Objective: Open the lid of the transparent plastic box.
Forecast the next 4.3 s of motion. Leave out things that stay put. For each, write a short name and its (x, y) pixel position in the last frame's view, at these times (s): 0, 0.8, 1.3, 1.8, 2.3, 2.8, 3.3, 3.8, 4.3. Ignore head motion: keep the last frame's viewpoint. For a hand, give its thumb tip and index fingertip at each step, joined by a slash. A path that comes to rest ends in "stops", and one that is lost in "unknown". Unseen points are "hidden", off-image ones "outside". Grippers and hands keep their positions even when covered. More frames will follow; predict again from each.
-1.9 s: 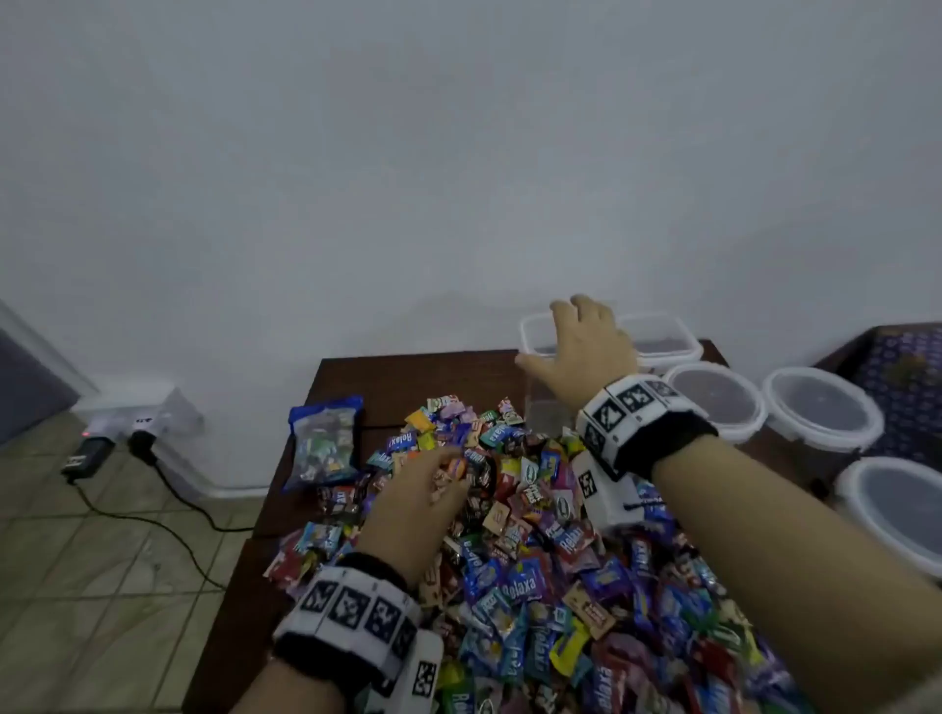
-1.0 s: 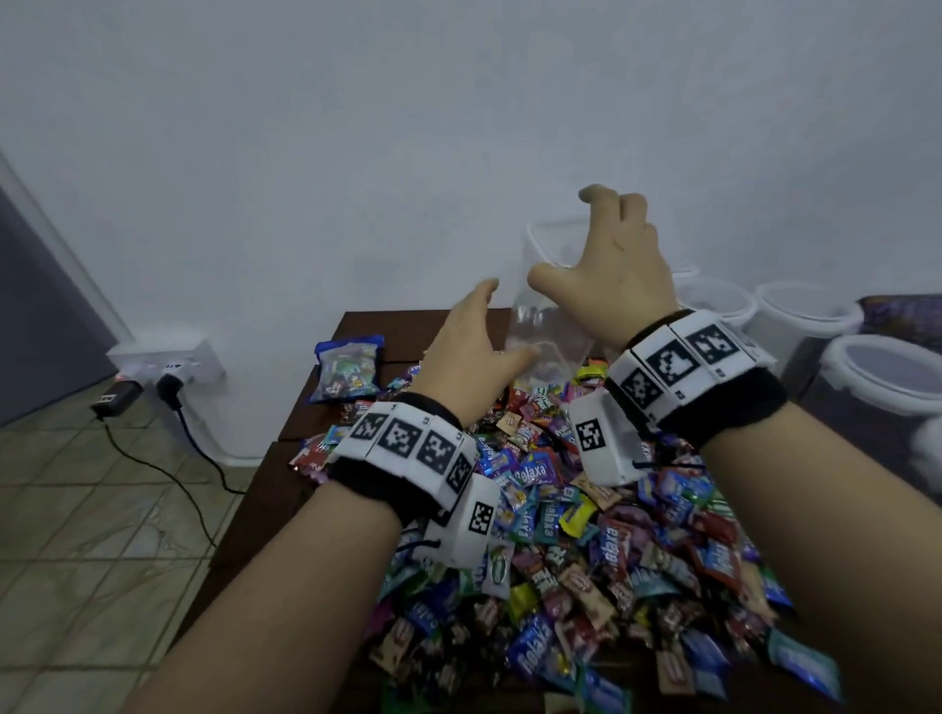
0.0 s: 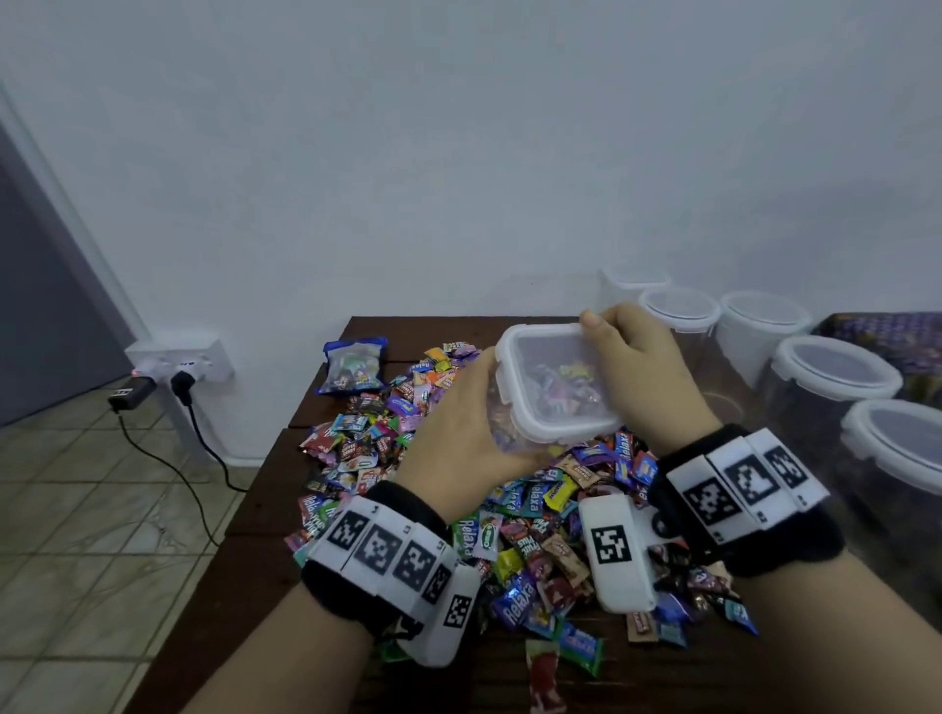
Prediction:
square transparent plastic box: (542, 395) (513, 376) (529, 392) (520, 411) (517, 434) (511, 429) (518, 445) (512, 437) (486, 401)
square clip-on plastic lid: (558, 380) (528, 362) (547, 380) (544, 398) (552, 415) (561, 433) (569, 451) (560, 443) (566, 535)
left hand: (558, 455)/(524, 350) (534, 426)/(478, 338) (544, 437)/(493, 351) (535, 448)/(498, 361) (545, 448)/(527, 376) (539, 464)/(514, 377) (523, 474)/(524, 383) (522, 476)/(510, 377) (508, 448)/(466, 357)
right hand: (582, 310)/(586, 344) (567, 376)/(549, 420) (584, 398)/(586, 433) (554, 401)/(544, 391) (518, 393)/(532, 403) (518, 363)/(530, 382) (532, 338)/(563, 392) (531, 337)/(564, 381) (504, 383)/(508, 357)

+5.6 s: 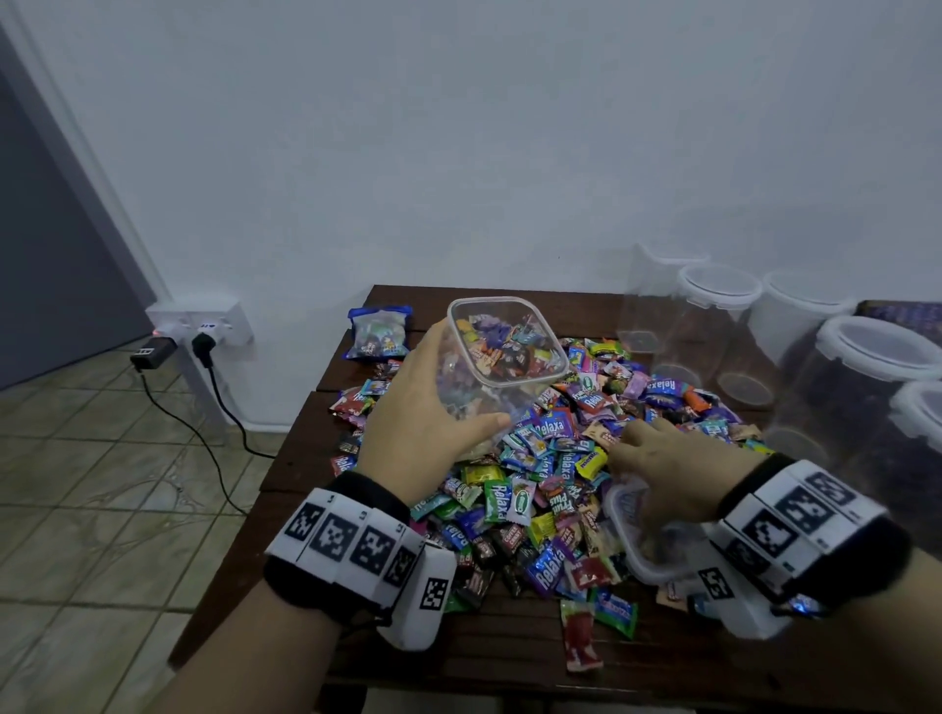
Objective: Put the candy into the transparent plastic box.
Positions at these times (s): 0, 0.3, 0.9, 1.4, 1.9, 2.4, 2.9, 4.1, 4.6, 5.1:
square transparent plastic box: (495, 368) (500, 368) (473, 365) (282, 343) (298, 351) (443, 327) (513, 404) (580, 472) (563, 453) (552, 445)
square clip-on plastic lid: (648, 533) (649, 533) (653, 495) (298, 616) (326, 590) (363, 586) stops
left hand: (518, 414)/(458, 321) (524, 415)/(461, 317) (501, 400)/(447, 308) (312, 384)/(231, 274) (324, 393)/(246, 279) (469, 358)/(415, 262) (503, 379)/(498, 328) (591, 508)/(553, 393) (581, 503)/(549, 384) (565, 483)/(530, 371)
right hand: (632, 527)/(599, 462) (641, 549)/(600, 474) (636, 476)/(648, 451) (324, 577)/(312, 570) (347, 600)/(341, 595) (449, 361)/(459, 312) (506, 405)/(521, 343) (567, 515)/(586, 403) (552, 499)/(564, 385) (543, 489)/(556, 388)

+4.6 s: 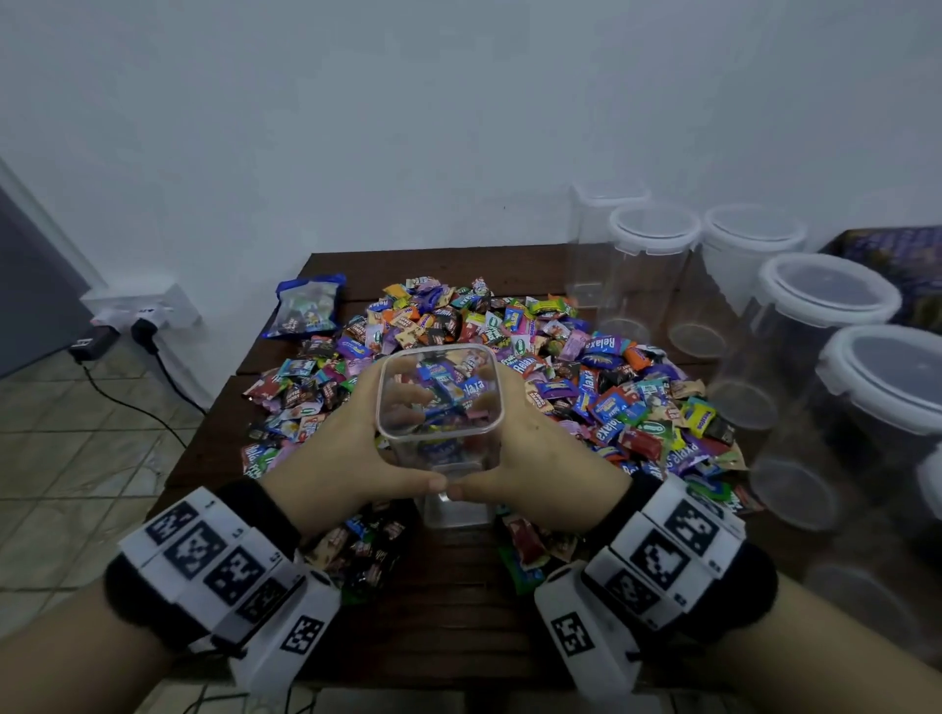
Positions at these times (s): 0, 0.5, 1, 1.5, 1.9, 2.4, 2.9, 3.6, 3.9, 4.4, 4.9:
handful of candies with blue wrapper: hidden hidden hidden hidden hidden hidden hidden hidden (533, 354) (475, 344) (444, 493)
handful of candies with dark wrapper: hidden hidden hidden hidden hidden hidden (393, 326) (388, 318) (384, 306) (379, 306) (379, 321)
left hand: (451, 493)/(430, 359) (442, 470)/(412, 345) (380, 455)/(376, 326) (419, 424)/(433, 356) (413, 388)/(413, 389) (396, 362)/(395, 367) (400, 320)/(408, 327) (403, 310)/(413, 314) (405, 301)/(418, 299) (411, 301)/(430, 300) (419, 315)/(432, 312)
right hand: (438, 486)/(458, 357) (436, 474)/(454, 360) (496, 440)/(492, 374) (478, 442)/(461, 366) (481, 400)/(480, 391) (515, 365)/(510, 372) (487, 415)/(468, 369) (521, 369)/(515, 374) (535, 333)/(526, 340) (466, 307)/(452, 308) (417, 359)/(422, 312)

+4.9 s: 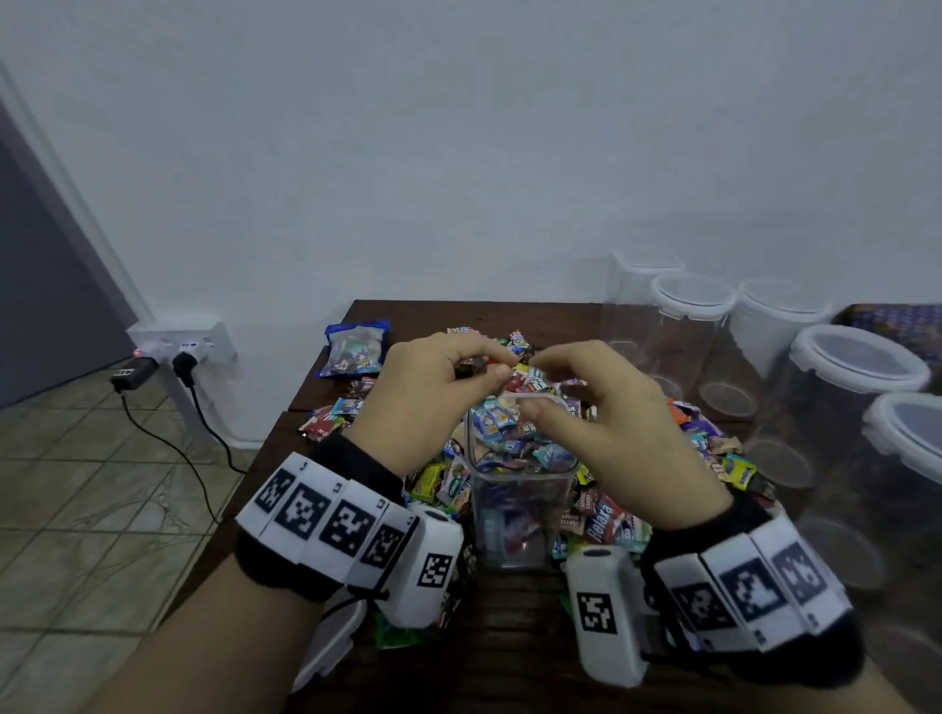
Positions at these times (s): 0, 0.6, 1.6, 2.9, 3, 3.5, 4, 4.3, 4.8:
handful of candies with dark wrapper: (473, 367) (501, 389) hidden hidden hidden hidden hidden hidden hidden
handful of mixed wrapped candies: hidden hidden hidden hidden hidden hidden (589, 466) (603, 419) (531, 422)
handful of mixed wrapped candies: hidden hidden hidden hidden hidden hidden (424, 453) (418, 400) (457, 349)
left hand: (507, 364)/(523, 361) (537, 389)/(551, 389) (462, 375)/(477, 364) (419, 534)/(466, 475) (418, 506)/(466, 474) (431, 470)/(455, 476) (429, 441)/(440, 448) (432, 397)/(444, 403) (484, 348)/(501, 352)
right hand: (514, 403)/(517, 361) (501, 491)/(536, 384) (536, 537)/(523, 419) (586, 533)/(539, 465) (583, 521)/(539, 463) (581, 481)/(541, 461) (583, 469)/(562, 463) (607, 420)/(583, 415) (555, 413)/(515, 410)

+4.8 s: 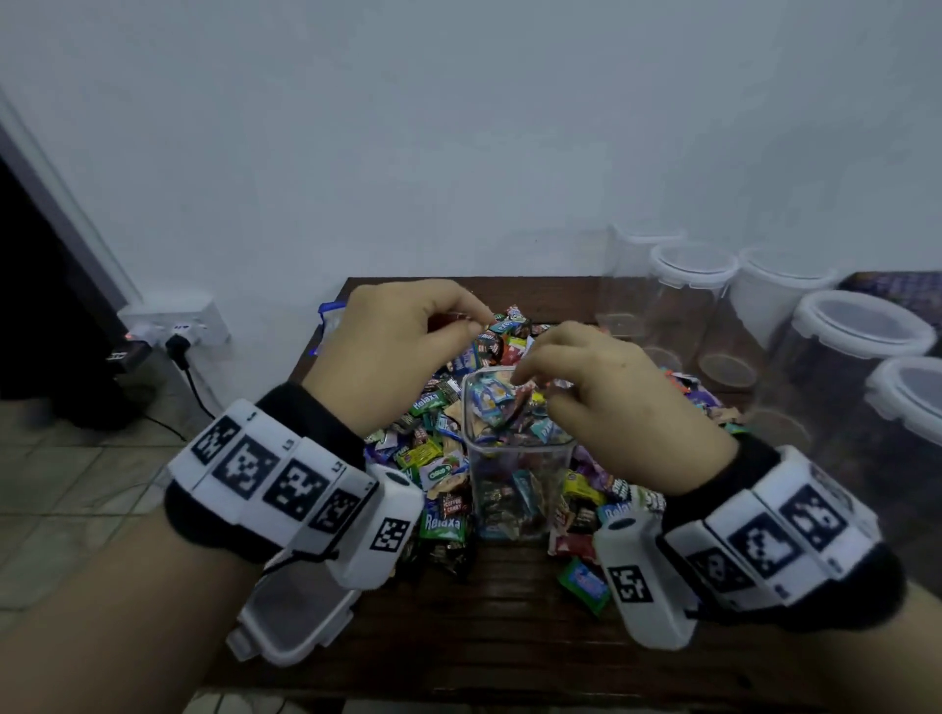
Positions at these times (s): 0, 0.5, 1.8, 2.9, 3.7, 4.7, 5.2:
handful of mixed wrapped candies: (449, 321) (512, 358) hidden hidden hidden hidden hidden
handful of candies with purple wrapper: hidden hidden hidden (612, 424) (588, 319) (528, 397) hidden
handful of candies with brown wrapper: hidden hidden hidden hidden (424, 325) (443, 312) (486, 308)
left hand: (477, 319)/(495, 323) (540, 361)/(556, 357) (421, 462)/(407, 369) (394, 412)/(388, 411) (442, 332)/(438, 342) (464, 318)/(476, 320) (514, 321)/(528, 316)
right hand: (552, 385)/(510, 383) (507, 463)/(524, 359) (594, 489)/(607, 384) (621, 431)/(605, 409) (582, 338)/(574, 338) (494, 402)/(504, 394) (496, 468)/(534, 359)

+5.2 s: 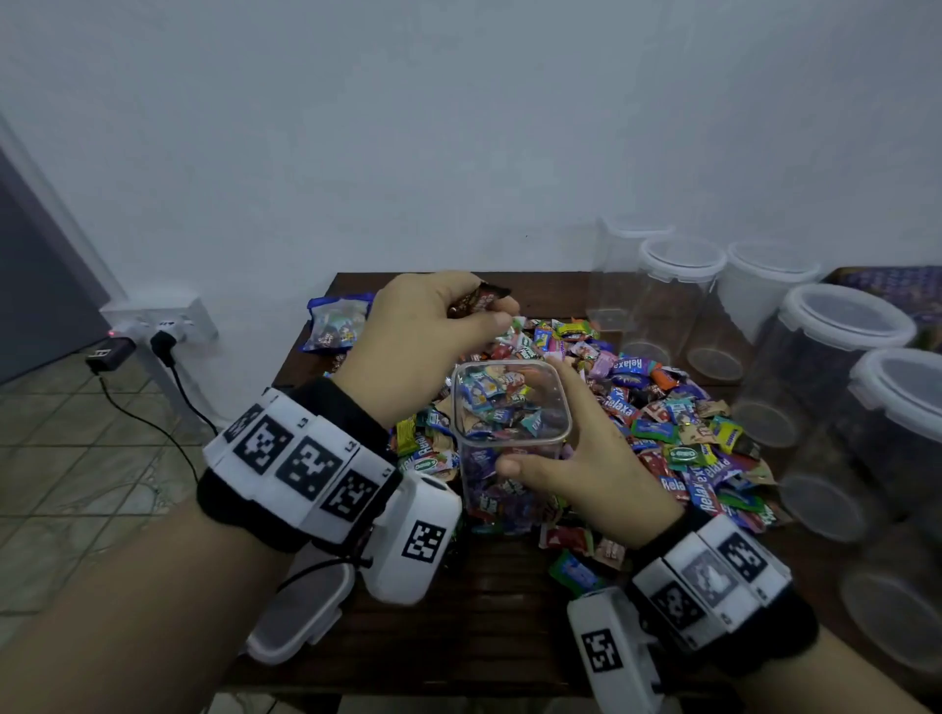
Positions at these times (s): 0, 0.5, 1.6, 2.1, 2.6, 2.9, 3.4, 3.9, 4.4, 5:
handful of candies with brown wrapper: (477, 300) (508, 369) hidden hidden hidden hidden hidden hidden hidden hidden
handful of candies with pink wrapper: hidden hidden hidden hidden hidden (570, 440) (584, 365) (511, 375) (497, 470) (497, 470)
handful of candies with blue and brown wrappers: hidden hidden hidden hidden hidden hidden (425, 366) (452, 311) (470, 313) (504, 366)
left hand: (505, 314)/(519, 308) (536, 382)/(559, 370) (452, 488)/(456, 403) (439, 505)/(458, 434) (443, 431)/(440, 445) (436, 416)/(434, 436) (428, 357)/(434, 366) (445, 313)/(455, 322) (463, 315)/(475, 324) (506, 351)/(520, 358)
right hand: (488, 460)/(525, 351) (495, 457)/(519, 359) (544, 518)/(532, 402) (551, 478)/(527, 436) (558, 448)/(549, 447) (569, 435)/(564, 445) (584, 358)/(578, 370) (503, 368)/(485, 367) (483, 390)/(478, 363) (492, 462)/(515, 368)

